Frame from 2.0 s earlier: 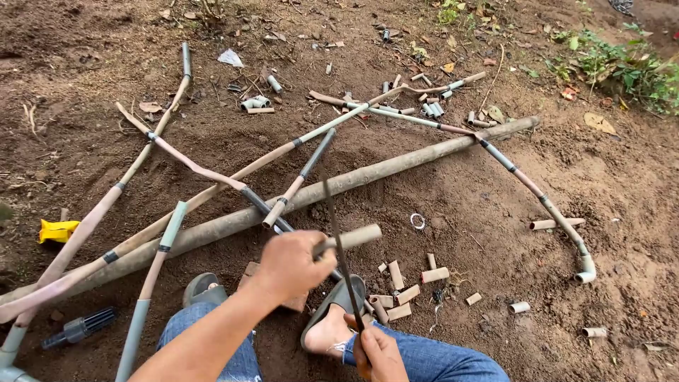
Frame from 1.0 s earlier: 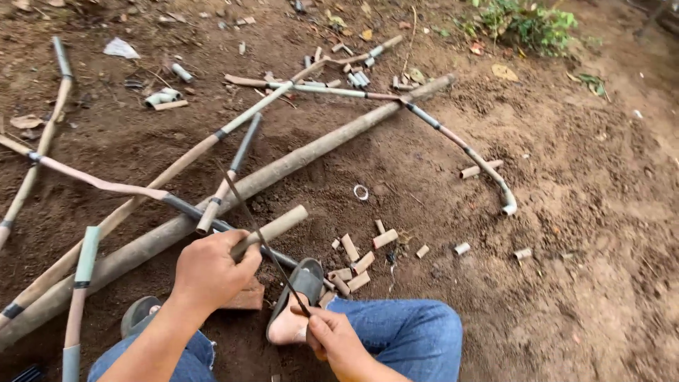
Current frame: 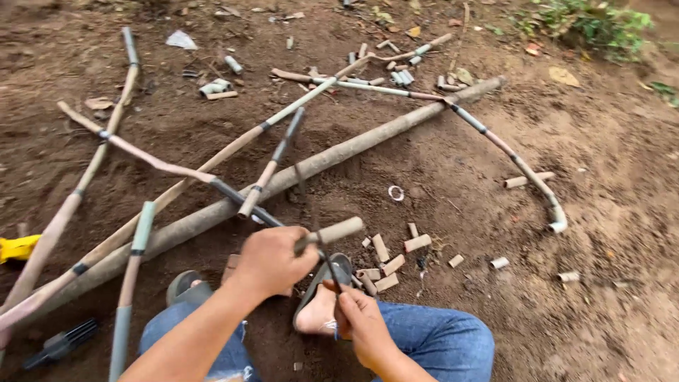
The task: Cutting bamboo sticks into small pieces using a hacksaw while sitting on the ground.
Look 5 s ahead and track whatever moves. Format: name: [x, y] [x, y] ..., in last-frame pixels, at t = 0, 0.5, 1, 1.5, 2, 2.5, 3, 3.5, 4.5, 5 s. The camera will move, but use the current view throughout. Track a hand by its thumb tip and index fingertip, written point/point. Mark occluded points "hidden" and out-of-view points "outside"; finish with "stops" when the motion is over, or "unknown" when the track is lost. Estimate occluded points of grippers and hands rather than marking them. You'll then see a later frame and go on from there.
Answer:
short tan bamboo-like tube: [329, 233] [311, 213] [322, 226] [302, 206] [328, 237] [298, 206] [325, 234] [334, 246] [302, 210] [294, 206]
long saw blade with dark handle: [319, 242] [315, 232] [321, 230] [305, 236] [313, 229] [302, 244] [316, 229] [328, 234] [305, 242] [301, 247]
left hand: [308, 247]/[304, 246] [294, 231]/[289, 238] [303, 238]/[290, 236] [279, 223]/[269, 224] [297, 252]/[288, 252] [265, 227]/[261, 229] [297, 250]/[288, 252] [314, 263]/[299, 263] [284, 228]/[272, 236] [278, 224]/[266, 236]
right hand: [343, 295]/[326, 285] [345, 301]/[329, 293] [346, 294]/[329, 286] [340, 303]/[324, 307] [337, 295]/[315, 294] [341, 312]/[322, 313] [345, 299]/[327, 310] [342, 305]/[322, 308] [345, 310]/[324, 316] [339, 314]/[318, 317]

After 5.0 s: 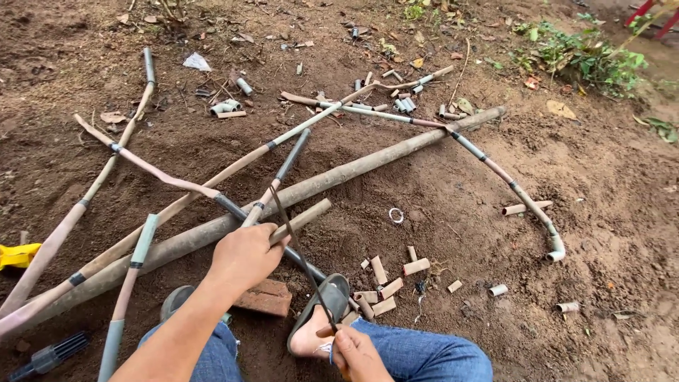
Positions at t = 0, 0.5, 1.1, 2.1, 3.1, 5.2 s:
short tan bamboo-like tube: [299, 222] [297, 237] [288, 231] [325, 256] [302, 267] [184, 276]
long saw blade with dark handle: [303, 263] [293, 253] [291, 269] [311, 252] [312, 232] [291, 253]
left hand: [283, 239]/[271, 251] [282, 251]/[263, 259] [276, 243]/[253, 256] [293, 271]/[287, 273] [297, 290]/[269, 291] [163, 303]/[165, 329]
right hand: [339, 331]/[319, 335] [342, 329]/[322, 337] [332, 335]/[314, 339] [340, 317]/[322, 310] [334, 322]/[321, 310] [311, 314]/[303, 303]

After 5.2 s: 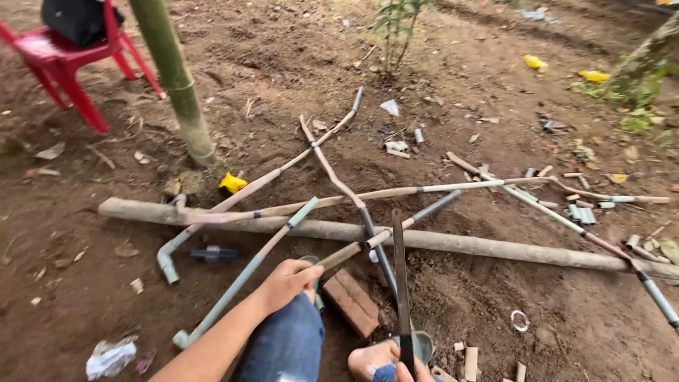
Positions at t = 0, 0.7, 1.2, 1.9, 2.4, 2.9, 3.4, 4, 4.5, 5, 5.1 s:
short tan bamboo-like tube: [335, 259] [306, 232] [358, 210] [364, 210] [398, 229] [415, 230] [404, 251] [416, 273] [420, 287] [422, 302] [419, 302]
long saw blade with dark handle: [402, 292] [433, 284] [448, 253] [416, 274] [403, 306] [436, 283] [400, 305] [402, 309] [403, 293] [395, 310] [397, 294]
left hand: [315, 270]/[306, 289] [293, 242]/[286, 267] [334, 223]/[343, 232] [351, 225]/[358, 227] [385, 244]/[394, 233] [396, 242]/[396, 231] [386, 258]/[377, 247] [391, 278]/[380, 279] [389, 288]/[382, 285] [395, 316]/[385, 311] [395, 319]/[386, 318]
right hand: [394, 359]/[391, 343] [411, 345]/[405, 329] [424, 337]/[421, 310] [410, 365]/[401, 342] [422, 370]/[411, 345] outside/[423, 360] outside/[402, 365] outside/[414, 354] [415, 381]/[414, 351] [409, 373]/[407, 342] [409, 375]/[407, 340]

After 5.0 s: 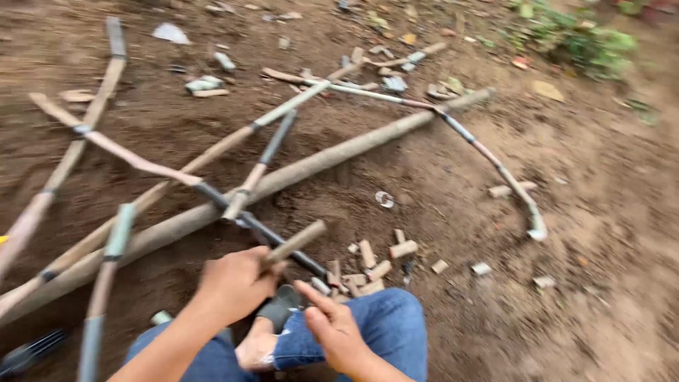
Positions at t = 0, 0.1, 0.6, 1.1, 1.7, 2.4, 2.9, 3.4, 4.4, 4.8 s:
short tan bamboo-like tube: [294, 244] [292, 246] [300, 249] [317, 251] [314, 255] [315, 257] [317, 257] [319, 256] [270, 220] [278, 233]
long saw blade with dark handle: [274, 267] [266, 253] [266, 243] [284, 231] [280, 233] [285, 237] [287, 238] [287, 232] [274, 261] [273, 261]
left hand: [275, 274]/[264, 274] [276, 277]/[269, 280] [275, 272]/[279, 278] [293, 272]/[289, 273] [297, 275]/[292, 276] [299, 278]/[290, 280] [297, 280]/[291, 280] [295, 269]/[290, 277] [257, 240]/[244, 247] [261, 246]/[242, 258]
right hand: [311, 313]/[299, 287] [311, 316]/[297, 287] [318, 313]/[303, 291] [331, 310]/[320, 285] [323, 310]/[313, 283] [323, 313]/[314, 284] [324, 312]/[314, 284] [326, 312]/[315, 286] [331, 330]/[316, 307] [326, 330]/[311, 308]

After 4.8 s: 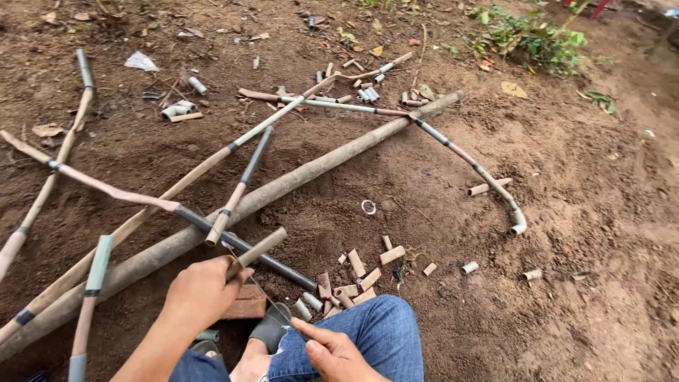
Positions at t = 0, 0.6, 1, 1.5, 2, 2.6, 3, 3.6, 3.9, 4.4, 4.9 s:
short tan bamboo-like tube: [256, 251] [258, 258] [260, 258] [281, 265] [262, 237] [256, 240] [255, 233] [261, 250] [273, 258] [258, 239] [255, 230]
long saw blade with dark handle: [253, 280] [240, 269] [244, 270] [263, 269] [260, 265] [258, 272] [262, 269] [252, 274] [256, 273] [282, 269] [301, 242]
left hand: [239, 266]/[220, 280] [237, 280]/[227, 284] [249, 276]/[232, 288] [260, 289]/[248, 292] [254, 263]/[240, 271] [238, 257]/[226, 265] [243, 255]/[231, 265] [242, 274]/[232, 270] [257, 284]/[244, 291] [245, 258]/[251, 267] [230, 262]/[244, 247]
right hand: [310, 345]/[294, 325] [299, 343]/[284, 321] [298, 339]/[284, 317] [301, 333]/[291, 310] [307, 337]/[298, 310] [316, 341]/[305, 318] [321, 341]/[310, 318] [310, 342]/[294, 321] [307, 337]/[293, 316] [325, 328]/[317, 294] [331, 337]/[323, 304]

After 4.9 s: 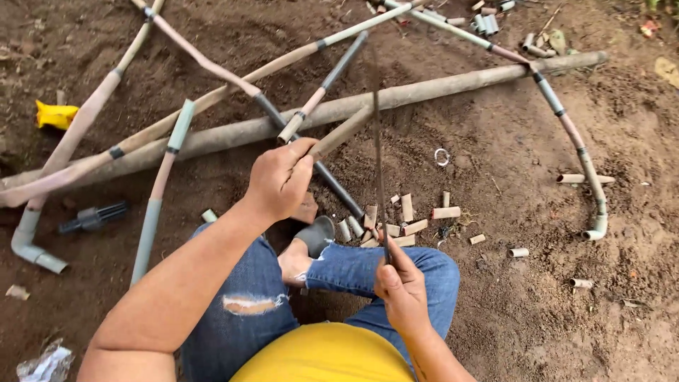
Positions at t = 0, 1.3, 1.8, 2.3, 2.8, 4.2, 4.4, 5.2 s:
short tan bamboo-like tube: [339, 136] [361, 193] [369, 198] [357, 192] [357, 176] [324, 108] [326, 110] [330, 138]
long saw blade with dark handle: [379, 164] [360, 146] [370, 117] [338, 124] [363, 145] [347, 179] [337, 185] [323, 192]
left hand: [306, 162]/[322, 150] [317, 210]/[313, 204] [314, 215]/[316, 212] [326, 212]/[324, 210] [342, 189]/[331, 193] [298, 136]/[309, 129] [298, 138]/[310, 139] [288, 140]/[287, 155]
right hand: [382, 268]/[382, 234] [345, 220]/[338, 209] [348, 181]/[337, 201] [333, 209]/[330, 228] [365, 239]/[354, 240] [372, 256]/[362, 238] [369, 261]/[358, 238] [357, 266]/[340, 254]

